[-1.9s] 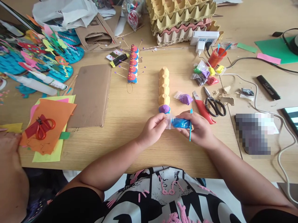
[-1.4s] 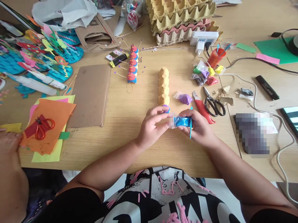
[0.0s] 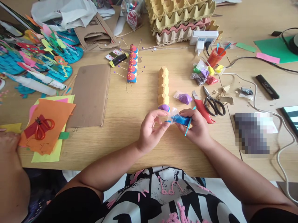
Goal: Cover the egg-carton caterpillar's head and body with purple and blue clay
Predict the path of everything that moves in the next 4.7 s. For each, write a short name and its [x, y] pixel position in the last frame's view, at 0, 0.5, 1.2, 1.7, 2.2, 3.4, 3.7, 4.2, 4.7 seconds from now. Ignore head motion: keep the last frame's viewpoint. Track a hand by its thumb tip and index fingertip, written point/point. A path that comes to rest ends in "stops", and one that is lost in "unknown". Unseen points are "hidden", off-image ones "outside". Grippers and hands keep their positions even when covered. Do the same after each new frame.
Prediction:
small plastic bag of blue clay: [180, 120] [177, 123] [179, 130] [176, 132] [202, 97] [193, 82] stops
thin blue sculpting tool: [189, 122] [190, 121] [193, 129] [189, 131] [216, 95] [180, 125] [183, 123] stops
small piece of blue clay: [168, 121] [170, 122] [172, 123] [173, 124] [165, 113] [167, 116] [169, 119] stops
left hand: [169, 123]/[165, 115] [175, 129]/[170, 114] [173, 125]/[168, 112] [174, 126]/[174, 115] [163, 116]/[165, 114] [166, 117]/[168, 117] [167, 119]/[169, 116] [168, 120]/[171, 116] [169, 121]/[170, 118]
right hand: [174, 124]/[181, 117] [181, 123]/[177, 116] [177, 123]/[176, 128] [174, 125]/[176, 128] [203, 84]/[204, 87] [168, 116]/[167, 124] [171, 115]/[168, 123] [168, 118]/[170, 120] [169, 118]/[168, 121]

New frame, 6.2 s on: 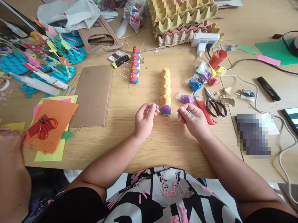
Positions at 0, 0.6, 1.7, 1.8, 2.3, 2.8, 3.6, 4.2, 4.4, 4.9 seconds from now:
thin blue sculpting tool: [192, 115] [194, 115] [181, 119] [184, 117] [190, 116] [190, 118] [191, 113] [189, 116] stops
small piece of blue clay: [157, 107] [160, 107] [166, 113] [166, 113] [169, 110] [169, 109] [170, 109] [172, 110] stops
left hand: [155, 104]/[157, 108] [162, 107]/[161, 102] [159, 108]/[159, 111] [161, 106]/[160, 110] [161, 104]/[160, 108] [162, 104]/[160, 108] [161, 103]/[159, 108] [162, 106]/[160, 109] stops
right hand: [179, 107]/[180, 114] [180, 105]/[182, 116] [167, 113]/[172, 116] [169, 111]/[174, 114] [178, 106]/[179, 109] [175, 110]/[181, 111] [180, 105]/[179, 110] [176, 109]/[176, 113] stops

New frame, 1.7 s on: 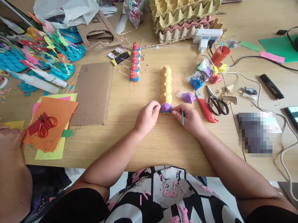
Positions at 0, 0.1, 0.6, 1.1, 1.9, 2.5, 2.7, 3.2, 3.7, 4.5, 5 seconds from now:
yellow egg-carton strip with purple and blue clay head: [166, 89] [167, 89] [168, 89] [169, 88] [169, 88] [171, 89] [172, 89] [172, 89] [174, 89] stops
thin blue sculpting tool: [183, 118] [185, 115] [192, 114] [191, 116] [193, 112] [191, 114] [191, 115] [191, 115] [191, 116] [193, 115] [190, 115]
small piece of blue clay: [167, 111] [167, 111] [170, 108] [171, 107] [171, 107] [173, 108] stops
right hand: [169, 112]/[174, 114] [170, 110]/[175, 113] [180, 104]/[180, 107] [177, 108]/[182, 109] [182, 103]/[180, 108] [178, 107]/[177, 111] [178, 107]/[177, 112] [176, 108]/[177, 112] stops

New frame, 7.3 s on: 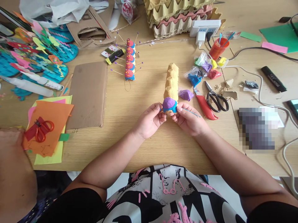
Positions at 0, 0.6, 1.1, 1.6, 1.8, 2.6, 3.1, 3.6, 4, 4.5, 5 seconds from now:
right hand: [177, 107]/[177, 110] [176, 108]/[176, 110] [175, 108]/[176, 111] [174, 110]/[175, 113] [175, 110]/[175, 112] [174, 112]/[177, 113] [176, 109]/[178, 112] [169, 116]/[178, 117] [170, 117]/[176, 113] [184, 101]/[178, 110] [187, 109]/[187, 111]

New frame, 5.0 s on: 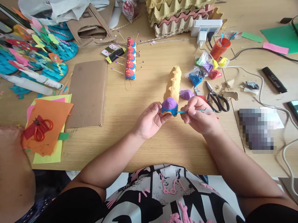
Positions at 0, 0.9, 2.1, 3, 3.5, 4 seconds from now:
thin blue sculpting tool: [193, 112] [192, 108] [189, 114] [189, 117] [191, 116] [198, 108]
right hand: [188, 109]/[188, 110] [176, 112]/[182, 111] [174, 115]/[181, 116] [176, 114]/[184, 119] [179, 112]/[185, 118] [195, 99]/[193, 105]

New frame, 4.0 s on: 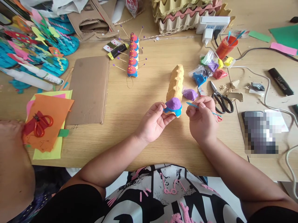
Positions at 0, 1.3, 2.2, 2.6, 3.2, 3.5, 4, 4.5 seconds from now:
thin blue sculpting tool: [203, 109] [195, 117] stops
left hand: [164, 103]/[163, 108] [162, 101]/[168, 110] [167, 106]/[171, 113] [167, 105]/[168, 114] [169, 107]/[169, 113] [168, 107]/[170, 115] [169, 109]/[169, 115] [168, 107]/[167, 114]
right hand: [200, 100]/[197, 105] [182, 108]/[178, 113] [182, 108]/[178, 112] [181, 109]/[178, 113] [181, 109]/[177, 113] [181, 108]/[178, 114] [181, 109]/[178, 115] [182, 107]/[179, 115]

